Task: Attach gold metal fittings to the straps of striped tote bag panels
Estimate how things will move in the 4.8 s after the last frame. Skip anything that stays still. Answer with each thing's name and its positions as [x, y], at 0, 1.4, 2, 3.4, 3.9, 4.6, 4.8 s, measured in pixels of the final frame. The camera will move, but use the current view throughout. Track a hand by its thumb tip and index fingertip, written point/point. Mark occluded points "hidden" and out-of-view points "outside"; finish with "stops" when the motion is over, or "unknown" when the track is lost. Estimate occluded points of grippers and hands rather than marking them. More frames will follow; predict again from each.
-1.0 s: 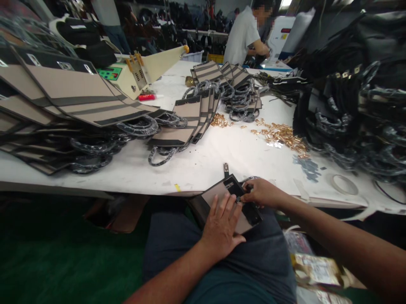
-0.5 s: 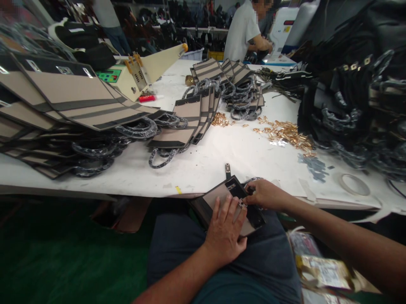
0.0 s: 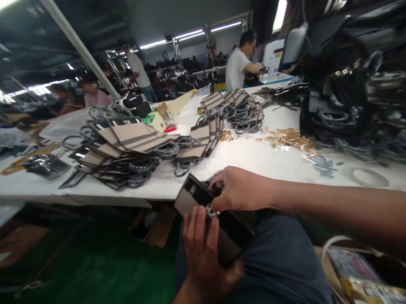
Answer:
black and beige striped bag panel with handles: [213, 220] [204, 204] [203, 195] [204, 206] [203, 202] [203, 198] [203, 197]
tape-wrapped metal hand tool: [217, 187] [250, 192] [244, 193] hidden [248, 192] [250, 188] [261, 205]
left hand: [236, 247]/[217, 219] [241, 226]/[241, 204] [233, 216]/[234, 197] [232, 219]/[235, 200] [232, 223]/[235, 198] [230, 221]/[234, 196] [229, 222]/[234, 196]
right hand: [216, 208]/[219, 205] [240, 197]/[242, 200] [238, 194]/[236, 193] unknown

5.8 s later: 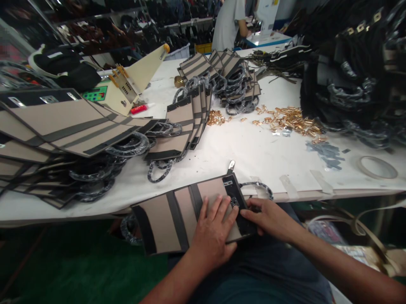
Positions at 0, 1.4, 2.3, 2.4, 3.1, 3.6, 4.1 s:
black and beige striped bag panel with handles: [193, 215] [191, 220] [192, 218] [192, 218] [188, 227] outside outside
tape-wrapped metal hand tool: [255, 209] [234, 195] [230, 201] [226, 206] [325, 239] [269, 251] [311, 284]
left hand: [236, 239]/[238, 208] [236, 242]/[238, 210] [236, 245]/[237, 212] [237, 245]/[237, 212] [231, 244]/[236, 216] outside/[116, 243] outside/[146, 259]
right hand: [240, 210]/[242, 216] [221, 186]/[233, 204] [220, 192]/[234, 213] [221, 193]/[234, 213] [316, 212]/[324, 242] [225, 268]/[235, 191] [291, 206]/[289, 241]

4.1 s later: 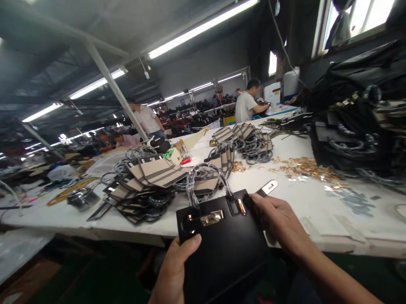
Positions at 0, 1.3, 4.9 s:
black and beige striped bag panel with handles: [222, 241] [245, 233] hidden
tape-wrapped metal hand tool: [269, 232] [289, 237] hidden
left hand: [201, 236]/[203, 219] [214, 209]/[237, 212] unknown
right hand: [253, 194]/[265, 221] [272, 208]/[279, 229] unknown

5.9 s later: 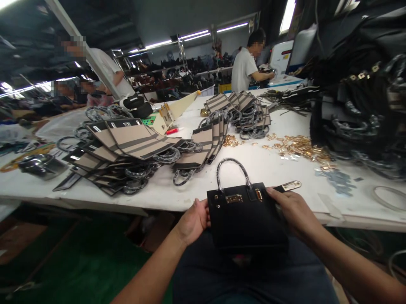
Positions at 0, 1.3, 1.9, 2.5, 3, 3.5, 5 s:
black and beige striped bag panel with handles: [246, 218] [236, 223] [241, 230] [235, 227] [234, 226] [232, 222] [227, 217]
tape-wrapped metal hand tool: hidden hidden hidden [276, 238] [238, 281] [233, 184] [221, 190]
left hand: [207, 199]/[222, 200] [217, 201]/[231, 200] [226, 210]/[230, 202] [219, 207]/[222, 203] [217, 207]/[222, 208] [216, 206]/[221, 206] [214, 203]/[218, 210]
right hand: [266, 188]/[268, 206] [244, 207]/[239, 202] [246, 212]/[243, 213] [261, 207]/[262, 202] outside/[230, 264] [236, 172]/[239, 172] [210, 171]/[214, 173]

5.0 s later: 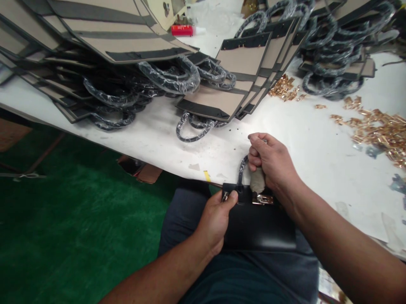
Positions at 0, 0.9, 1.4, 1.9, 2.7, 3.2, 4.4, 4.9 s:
black and beige striped bag panel with handles: [259, 221] [258, 224] [259, 223] [259, 225] hidden hidden hidden [332, 266]
tape-wrapped metal hand tool: [258, 176] [258, 178] [257, 177] [255, 179] hidden hidden hidden [325, 183]
left hand: [241, 192]/[239, 198] [241, 191]/[240, 191] [244, 190]/[240, 186] [243, 192]/[241, 191] unknown

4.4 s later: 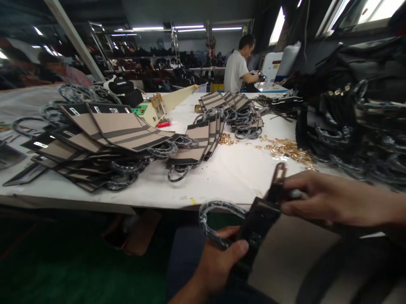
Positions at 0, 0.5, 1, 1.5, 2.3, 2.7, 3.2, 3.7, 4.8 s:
black and beige striped bag panel with handles: [324, 266] [272, 223] [273, 221] [271, 218] [265, 213] [265, 216] [262, 214] [268, 216] [282, 220]
tape-wrapped metal hand tool: hidden [255, 179] [261, 180] [265, 185] [237, 192] [230, 189] [222, 197] [232, 196] [243, 198]
left hand: [247, 240]/[250, 233] [228, 209]/[229, 210] [230, 206]/[230, 208] [230, 207]/[229, 210] [228, 205]/[228, 210] [228, 205]/[228, 211] [226, 204]/[228, 210] [227, 208]/[228, 212] [229, 213]/[229, 192]
right hand: [278, 211]/[270, 209] [240, 177]/[238, 170] [262, 183]/[261, 176] [261, 182]/[264, 179] [240, 183]/[242, 193] [222, 182]/[228, 194] [212, 196]/[220, 204] [226, 188]/[232, 200] [241, 198]/[236, 192]

